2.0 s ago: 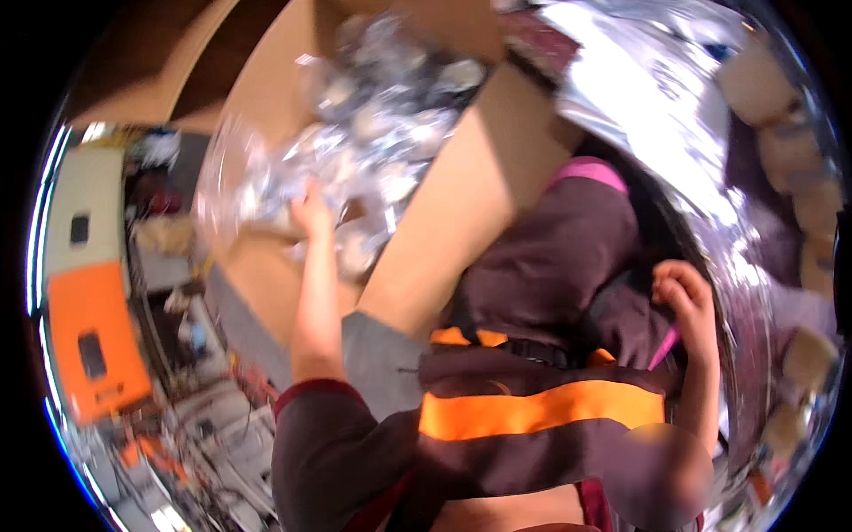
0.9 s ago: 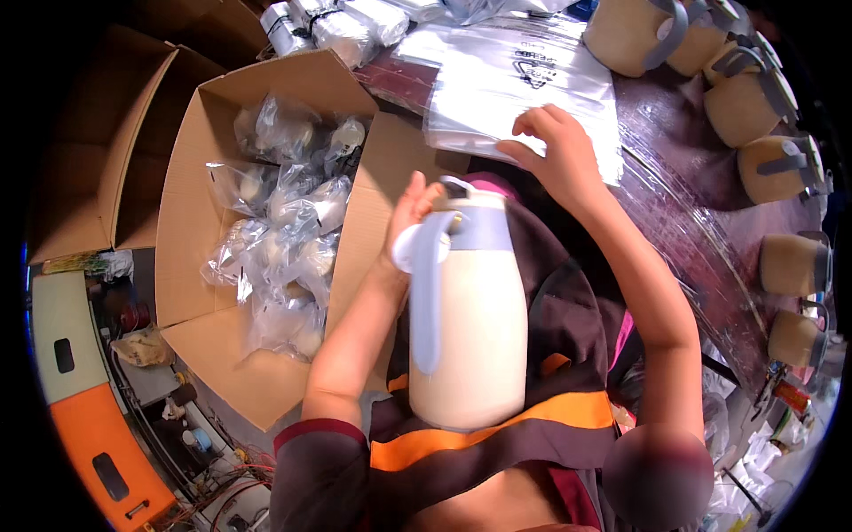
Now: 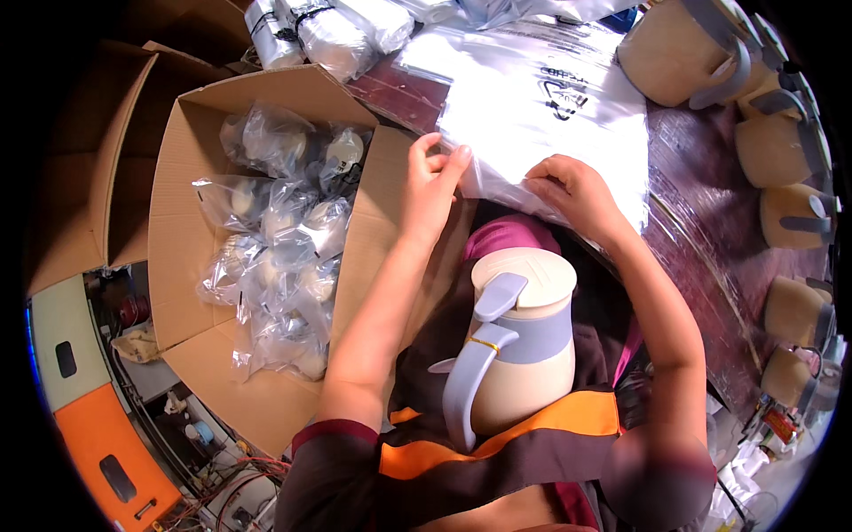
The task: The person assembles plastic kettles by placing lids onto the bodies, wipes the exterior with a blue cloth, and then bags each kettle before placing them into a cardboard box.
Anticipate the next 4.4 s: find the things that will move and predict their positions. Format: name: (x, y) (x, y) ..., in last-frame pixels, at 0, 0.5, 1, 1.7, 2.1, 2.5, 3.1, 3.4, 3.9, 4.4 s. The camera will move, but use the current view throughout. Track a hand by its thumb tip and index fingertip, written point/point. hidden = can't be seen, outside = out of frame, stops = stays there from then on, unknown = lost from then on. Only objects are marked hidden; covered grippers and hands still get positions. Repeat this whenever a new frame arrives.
cream kettle with grey handle and lid: (516, 346) (516, 346) (516, 346) (512, 342) (279, 296) (291, 282) hidden hidden hidden hidden
clear plastic bag: (546, 126) (532, 131) (558, 133) (511, 274) (253, 280) (270, 282) hidden hidden hidden hidden
cardboard box of bagged kettles: (282, 250) (282, 250) (282, 250) (282, 250) (282, 250) (282, 250) (287, 293) (271, 297) (278, 287) (248, 247)
left hand: (462, 151)/(445, 142) (509, 168)/(470, 111) (563, 191)/(570, 163) (458, 377)/(461, 316) (204, 309)/(213, 311) (246, 284)/(253, 284) (243, 414)/(235, 406) (233, 416)/(226, 408) (200, 398)/(196, 391) (270, 337)/(278, 343)
right hand: (536, 180)/(535, 179) (625, 119)/(600, 117) (680, 166)/(660, 186) (539, 445)/(539, 442) (538, 380)/(531, 368) (536, 369)/(527, 363) (511, 212)/(505, 200) (416, 209)/(429, 187) (410, 217)/(424, 222) (295, 267)/(304, 242)

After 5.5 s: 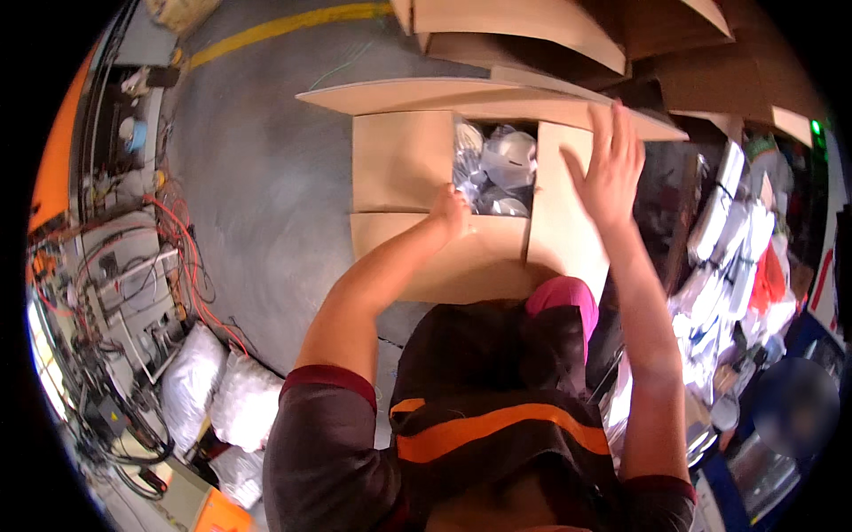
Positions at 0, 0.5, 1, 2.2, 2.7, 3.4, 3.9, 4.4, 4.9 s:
cardboard box of bagged kettles: (486, 186) (478, 183) (492, 202) (356, 184) (303, 197) stops
empty cardboard box: hidden hidden hidden hidden hidden (457, 339) (534, 184) (607, 252) (547, 318)
left hand: (472, 231)/(457, 216) (387, 246)/(391, 209) (375, 200)/(347, 171) (216, 304)/(223, 304) (336, 342)/(337, 351) (135, 423)/(112, 371) (344, 202)/(339, 191) (639, 366)/(666, 352) (604, 426)/(605, 419)
right hand: (568, 147)/(594, 106) (562, 94)/(565, 59) (519, 249)/(526, 216) (411, 28)/(428, 7) unknown

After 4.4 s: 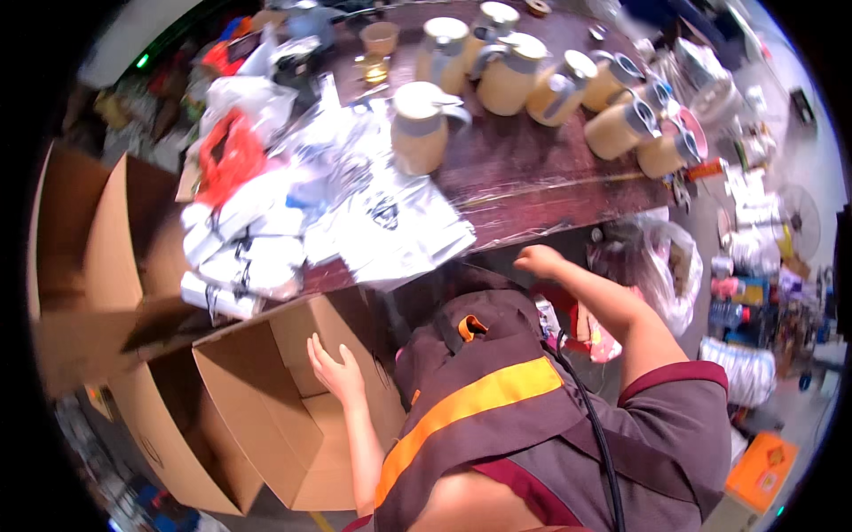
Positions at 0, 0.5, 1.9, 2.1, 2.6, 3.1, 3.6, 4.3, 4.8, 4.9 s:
empty cardboard box: (300, 399) (382, 379) stops
cream kettle body with grey handle: (667, 150) (667, 150) (667, 150) (668, 159) (668, 180) (658, 266) (667, 252) (654, 268) (653, 261) (649, 260)
cream lid with grey lever: hidden hidden hidden hidden hidden hidden hidden (699, 260) (681, 251) (678, 248)
left hand: (342, 348)/(313, 336) (457, 280)/(455, 271) (565, 190)/(561, 170) (582, 196)/(579, 183) (651, 256)/(644, 238) (652, 255)/(655, 247) (660, 246)/(660, 238) (654, 242)/(651, 238) (654, 254)/(652, 247) (646, 245)/(643, 238)
right hand: (516, 265)/(521, 261) (555, 381)/(553, 386) (641, 195)/(643, 193) (640, 187)/(640, 183) (676, 201)/(681, 187) (658, 265)/(658, 260) (650, 286)/(660, 276) (675, 277)/(680, 260) (670, 263)/(668, 239) (670, 258)/(665, 237)

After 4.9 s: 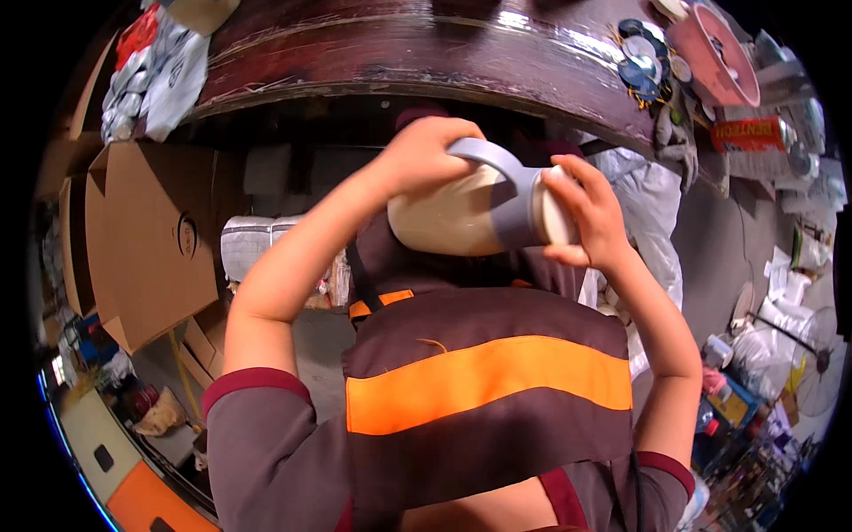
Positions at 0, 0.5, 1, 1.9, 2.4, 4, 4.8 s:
cream kettle body with grey handle: (466, 210) (463, 224) (507, 188) (492, 187) (487, 195) outside outside
cream kettle body with grey handle: outside outside outside outside hidden (495, 188) (533, 225)
cream lid with grey lever: (556, 206) (534, 231) (566, 109) (529, 101) hidden outside outside
round tag with gold string: hidden hidden hidden (554, 146) (508, 121) outside outside
left hand: (474, 169)/(480, 155) (492, 167)/(503, 160) (553, 175)/(539, 190) (498, 164)/(498, 166) (490, 127)/(497, 107) (467, 92)/(472, 94) (520, 205)/(534, 190)
right hand: (547, 241)/(549, 174) (524, 319)/(500, 240) (595, 81)/(599, 78) (537, 160)/(536, 154) (512, 141)/(513, 94) (646, 168)/(641, 162) (614, 250)/(642, 236)

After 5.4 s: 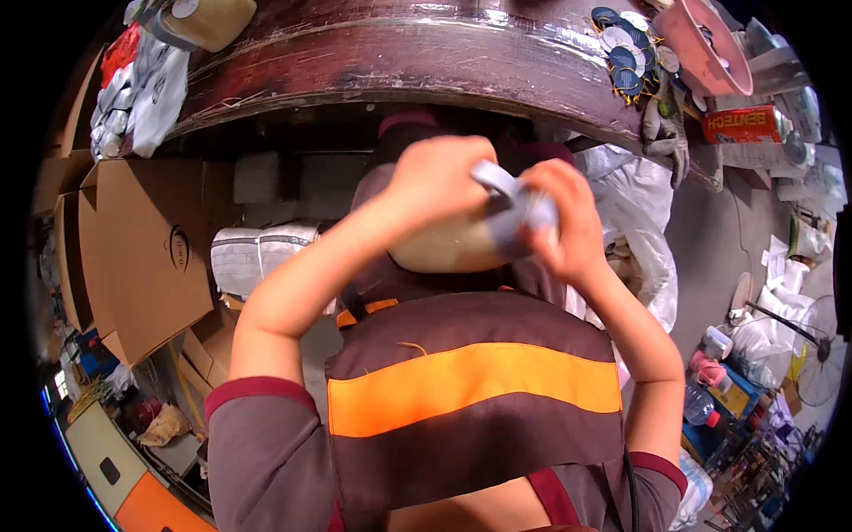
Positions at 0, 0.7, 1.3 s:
cream kettle body with grey handle: (459, 229) (460, 211) (471, 199)
cream lid with grey lever: (543, 213) (543, 212) (540, 142)
left hand: (494, 187)/(490, 174) (470, 154)/(484, 146) (530, 224)/(511, 225)
right hand: (524, 229)/(529, 180) (521, 265)/(521, 190) (534, 133)/(526, 118)

